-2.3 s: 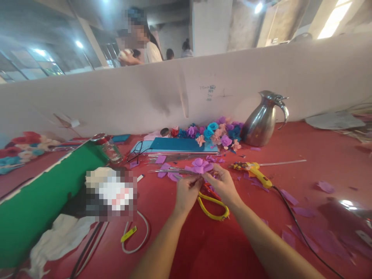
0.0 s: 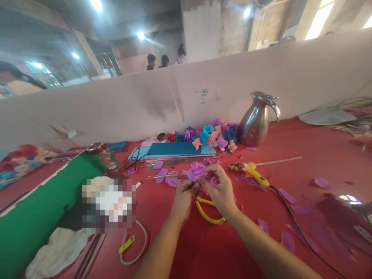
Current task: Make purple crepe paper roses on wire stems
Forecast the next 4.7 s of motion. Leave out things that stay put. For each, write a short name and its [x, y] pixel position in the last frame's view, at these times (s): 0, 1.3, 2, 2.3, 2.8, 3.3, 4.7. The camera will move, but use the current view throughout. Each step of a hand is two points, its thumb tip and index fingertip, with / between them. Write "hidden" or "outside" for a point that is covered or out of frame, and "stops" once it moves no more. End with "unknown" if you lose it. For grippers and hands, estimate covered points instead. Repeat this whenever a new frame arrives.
left hand: [202, 183]/[200, 189] [196, 179]/[198, 182] [197, 180]/[199, 188] [199, 181]/[200, 191] [196, 179]/[199, 181] [197, 182]/[201, 181] [200, 181]/[202, 182]
right hand: [201, 177]/[204, 174] [205, 179]/[195, 181] [204, 177]/[199, 179] [206, 178]/[201, 178] [201, 178]/[201, 180] [202, 180]/[197, 181] [197, 178]/[196, 183]

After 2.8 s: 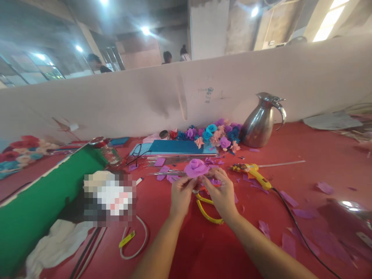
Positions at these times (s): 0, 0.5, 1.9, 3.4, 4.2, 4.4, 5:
left hand: [199, 178]/[201, 180] [199, 181]/[203, 180] [202, 180]/[205, 181] [190, 178]/[192, 173] [191, 178]/[195, 175] [191, 179]/[195, 177] [200, 178]/[201, 183]
right hand: [204, 176]/[204, 179] [204, 179]/[200, 179] [200, 177]/[199, 182] [200, 176]/[203, 181] [198, 179]/[199, 187] [196, 179]/[197, 187] [201, 176]/[200, 178]

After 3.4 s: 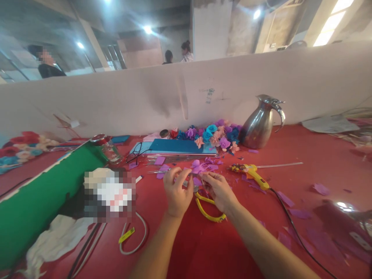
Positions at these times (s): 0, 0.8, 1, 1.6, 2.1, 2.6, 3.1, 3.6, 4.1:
left hand: [190, 177]/[192, 172] [191, 177]/[195, 174] [191, 177]/[195, 176] [200, 176]/[200, 181] [198, 177]/[200, 175] [196, 176]/[193, 169] [195, 175]/[192, 170] [196, 176]/[193, 171] [195, 177]/[190, 173]
right hand: [200, 175]/[202, 180] [197, 178]/[199, 186] [196, 178]/[197, 185] [201, 175]/[200, 177] [199, 178]/[195, 176] [198, 182]/[194, 179] [198, 178]/[197, 181] [198, 178]/[196, 181] [204, 173]/[203, 181]

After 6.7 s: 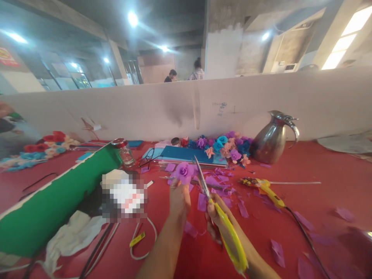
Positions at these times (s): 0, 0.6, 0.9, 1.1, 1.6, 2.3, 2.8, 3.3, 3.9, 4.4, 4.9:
purple crepe paper rose on wire stem: hidden [185, 171] [186, 171] [186, 171] [187, 170] [197, 174] [200, 173] [201, 176] [204, 178] [207, 179] [207, 181]
yellow and red handled scissors: [218, 213] [224, 214] [229, 215] [230, 216] [227, 212] [238, 218] stops
right hand: [208, 203]/[206, 207] [214, 207]/[211, 208] [218, 213]/[214, 207] [219, 215]/[214, 208] [225, 211]/[224, 204] [209, 177]/[206, 181] [213, 185]/[211, 188] [207, 184]/[207, 195] [211, 188]/[210, 187] [209, 189]/[210, 183] [208, 189]/[207, 187]

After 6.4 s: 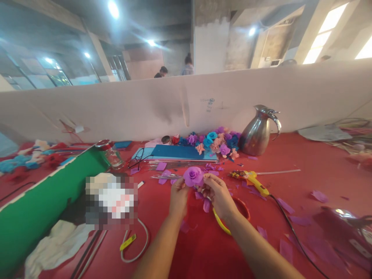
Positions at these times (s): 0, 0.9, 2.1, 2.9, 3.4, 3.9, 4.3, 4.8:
purple crepe paper rose on wire stem: [194, 177] [185, 171] [183, 172] [185, 173] [184, 172] [192, 177] [199, 182] [202, 182]
yellow and red handled scissors: [222, 213] [222, 213] [210, 211] [208, 210] [211, 209] [224, 202] [227, 207] [227, 207]
left hand: [195, 181]/[195, 177] [190, 178]/[188, 175] stops
right hand: [203, 178]/[202, 181] [234, 215]/[222, 201] [204, 212]/[199, 202] [202, 207]/[197, 202] [205, 206]/[203, 200] [229, 204]/[224, 193] [212, 180]/[211, 187] [211, 177]/[212, 183]

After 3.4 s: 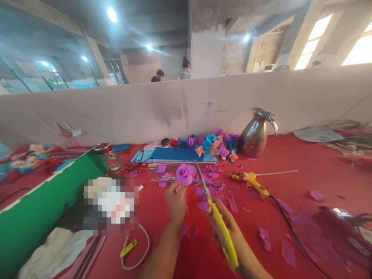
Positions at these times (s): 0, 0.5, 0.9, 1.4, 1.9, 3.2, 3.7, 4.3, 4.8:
purple crepe paper rose on wire stem: [185, 174] [194, 180] [200, 184] [204, 185] [197, 176] [197, 175] [190, 173] stops
yellow and red handled scissors: [214, 211] [226, 204] [229, 209] stops
yellow hot glue gun: [252, 180] [252, 180] [252, 180] [252, 180] [252, 180] [252, 180] [250, 174] [248, 166] [228, 181]
right hand: [208, 209]/[205, 202] [230, 206]/[225, 195] [214, 182]/[212, 189] [213, 179]/[214, 185] [221, 187]/[224, 193] [209, 187]/[207, 188] unknown

